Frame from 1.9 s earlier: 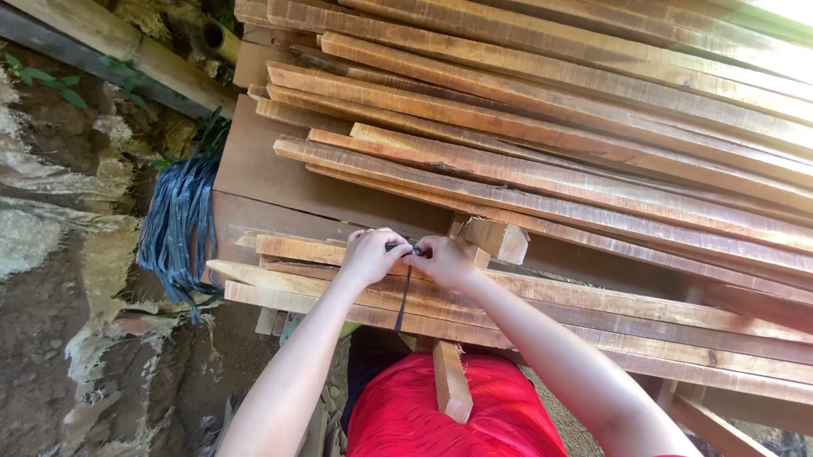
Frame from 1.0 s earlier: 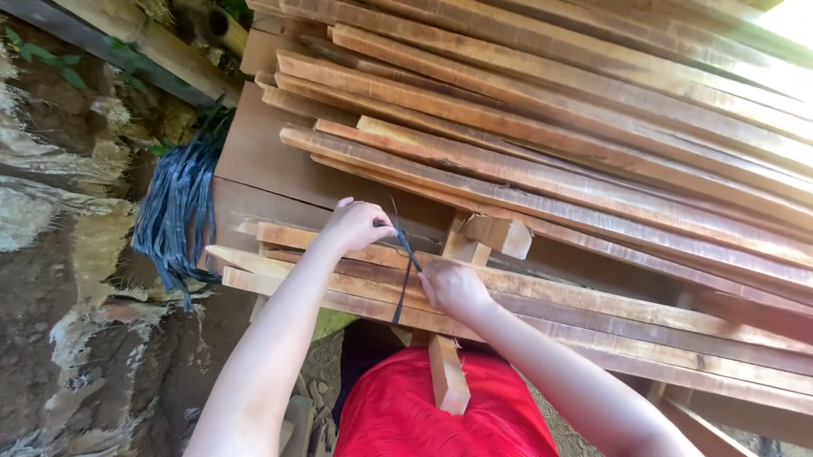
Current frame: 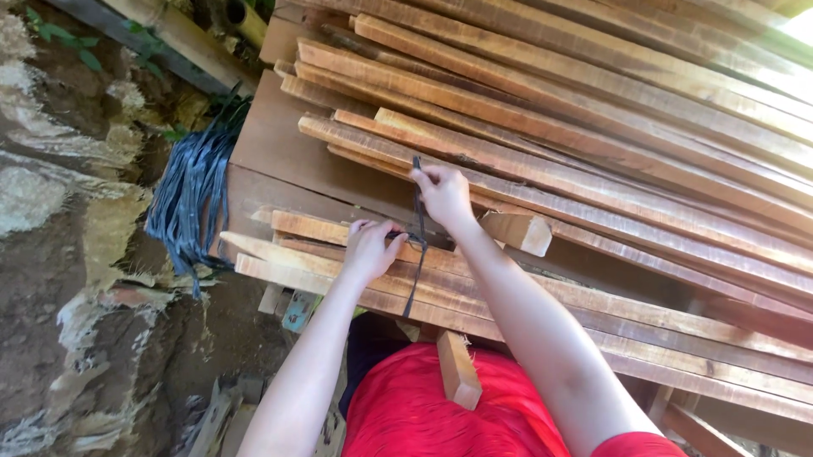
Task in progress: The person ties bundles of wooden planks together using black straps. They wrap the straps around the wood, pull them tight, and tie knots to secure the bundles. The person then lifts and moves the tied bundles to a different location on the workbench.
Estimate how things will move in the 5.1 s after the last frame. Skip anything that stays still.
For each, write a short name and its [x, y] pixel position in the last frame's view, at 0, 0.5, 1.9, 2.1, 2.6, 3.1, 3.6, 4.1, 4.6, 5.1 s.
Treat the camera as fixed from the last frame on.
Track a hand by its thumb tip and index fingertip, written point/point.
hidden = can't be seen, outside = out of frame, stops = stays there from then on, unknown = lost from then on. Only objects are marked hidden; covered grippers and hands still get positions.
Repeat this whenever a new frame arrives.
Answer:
black strap: [422, 246] [418, 245] [415, 239] [428, 223] [417, 237] [418, 253] [422, 266] [416, 258] [421, 247] [418, 242]
left hand: [403, 236]/[398, 235] [408, 229]/[405, 229] [418, 197]/[425, 214] [428, 224]/[427, 246] [410, 255]/[412, 271] [428, 280]/[422, 286] [423, 299]/[422, 299] [369, 242]/[384, 252] [409, 184]/[414, 203] [409, 239]/[407, 238]
right hand: [413, 172]/[416, 177] [430, 239]/[433, 231] [425, 228]/[418, 236] [426, 225]/[420, 233] [418, 226]/[417, 239] [417, 220]/[412, 231] [416, 226]/[413, 234] [415, 223]/[411, 232] [413, 231]/[413, 241] [420, 230]/[415, 237]

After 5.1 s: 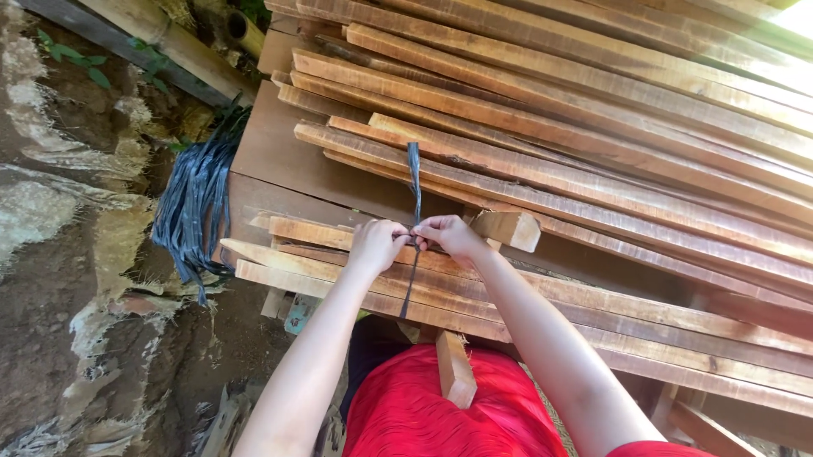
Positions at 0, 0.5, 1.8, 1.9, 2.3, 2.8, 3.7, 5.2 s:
left hand: [407, 238]/[405, 237] [417, 238]/[414, 244] [417, 239]/[414, 242] [417, 237]/[414, 240] [416, 238]/[413, 242] [406, 243]/[405, 242] [417, 232]/[406, 234] [344, 270]/[292, 273]
right hand: [419, 229]/[414, 236] [419, 231]/[417, 240] [426, 241]/[423, 245] [427, 241]/[423, 246] [420, 244]/[429, 244] [424, 248]/[433, 248] [423, 232]/[418, 235] [411, 236]/[419, 237]

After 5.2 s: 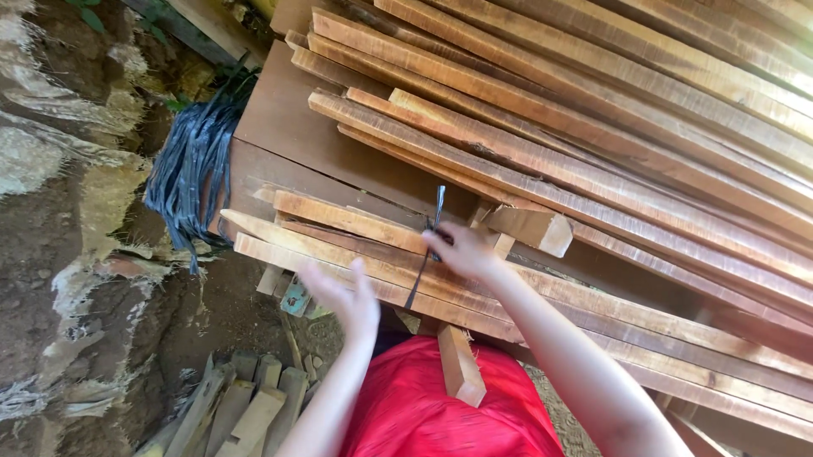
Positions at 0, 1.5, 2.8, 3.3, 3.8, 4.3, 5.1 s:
bundle of wooden planks: [514, 306] [514, 306] [526, 302] [535, 295] [533, 291] [551, 259] [551, 259]
black strap: [429, 244] [435, 226] [428, 252] stops
left hand: [356, 262]/[302, 260] [435, 234]/[434, 227] [401, 278]/[407, 274] [402, 268]/[409, 263] [399, 278]/[349, 248] [241, 273]/[243, 265] [178, 229]/[187, 217]
right hand: [428, 231]/[435, 231] [443, 195]/[436, 209] [409, 259]/[443, 246] [409, 249]/[440, 213] [411, 252]/[435, 220] [219, 277]/[226, 255] [215, 196]/[226, 198]

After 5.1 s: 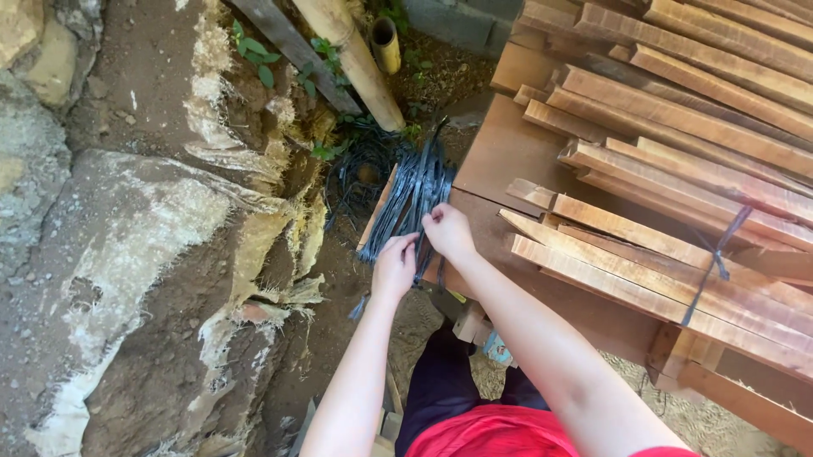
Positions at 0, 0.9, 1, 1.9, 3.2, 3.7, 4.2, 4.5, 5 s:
black strap: [426, 216] [761, 314] [774, 332] outside outside outside outside outside outside
left hand: [411, 244]/[415, 233] [637, 318]/[636, 292] [665, 335]/[650, 295] [700, 340]/[648, 297] outside outside outside outside outside
right hand: [426, 216]/[432, 218] [753, 315]/[749, 314] [777, 338]/[768, 332] outside outside outside outside outside outside

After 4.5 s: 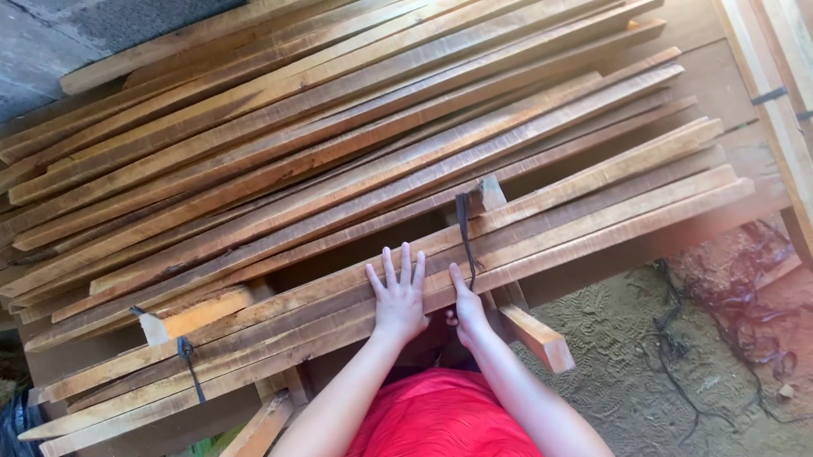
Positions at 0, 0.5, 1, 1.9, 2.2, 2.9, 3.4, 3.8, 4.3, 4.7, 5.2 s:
black strap: [469, 254] [468, 242] [457, 273] [470, 343] [447, 328] [436, 305] [401, 230] [404, 215] [412, 231] [437, 239] [407, 219]
left hand: [425, 311]/[419, 254] [433, 311]/[434, 263] [430, 312]/[436, 264] [436, 309]/[437, 265] [435, 310]/[436, 262] [403, 230]/[391, 250] [412, 229]/[397, 236] [408, 207]/[408, 209] [413, 222]/[417, 228] [412, 219]/[413, 219] [395, 202]/[406, 216]
right hand: [453, 268]/[444, 285] [460, 260]/[453, 273] [460, 303]/[456, 306] [486, 348]/[479, 349] [452, 320]/[443, 321] [433, 304]/[439, 286] [428, 307]/[434, 285] [445, 323]/[449, 320] [437, 289]/[431, 293] [446, 250]/[428, 240] [407, 231]/[406, 229]

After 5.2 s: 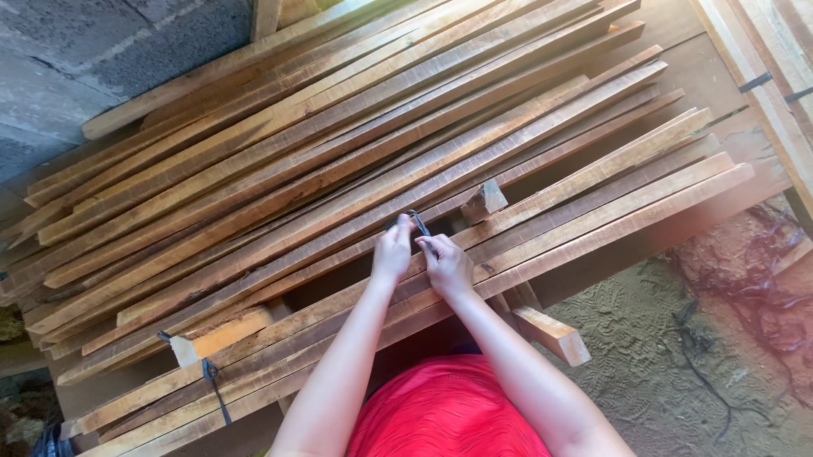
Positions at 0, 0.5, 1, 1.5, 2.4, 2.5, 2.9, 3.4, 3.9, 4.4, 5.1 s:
black strap: [422, 231] [406, 225] [437, 237] [439, 288] [421, 230] [418, 233] [418, 227] [425, 237] [419, 237] [419, 246] [420, 258]
left hand: [409, 216]/[420, 229] [419, 235]/[428, 242] [426, 239]/[427, 239] [426, 243]/[422, 248] [427, 241]/[430, 245] [427, 240]/[427, 241] [430, 239]/[427, 243] [423, 237]/[423, 241] [427, 239]/[424, 252] [424, 247]/[424, 247] [421, 241]/[423, 245]
right hand: [423, 242]/[421, 240] [424, 251]/[421, 244] [442, 255]/[453, 229] [453, 305]/[443, 300] [434, 264]/[435, 253] [432, 267]/[430, 257] [431, 255]/[429, 248] [431, 251]/[430, 254] [430, 248]/[430, 251] [431, 259]/[438, 250] [427, 265]/[428, 265]

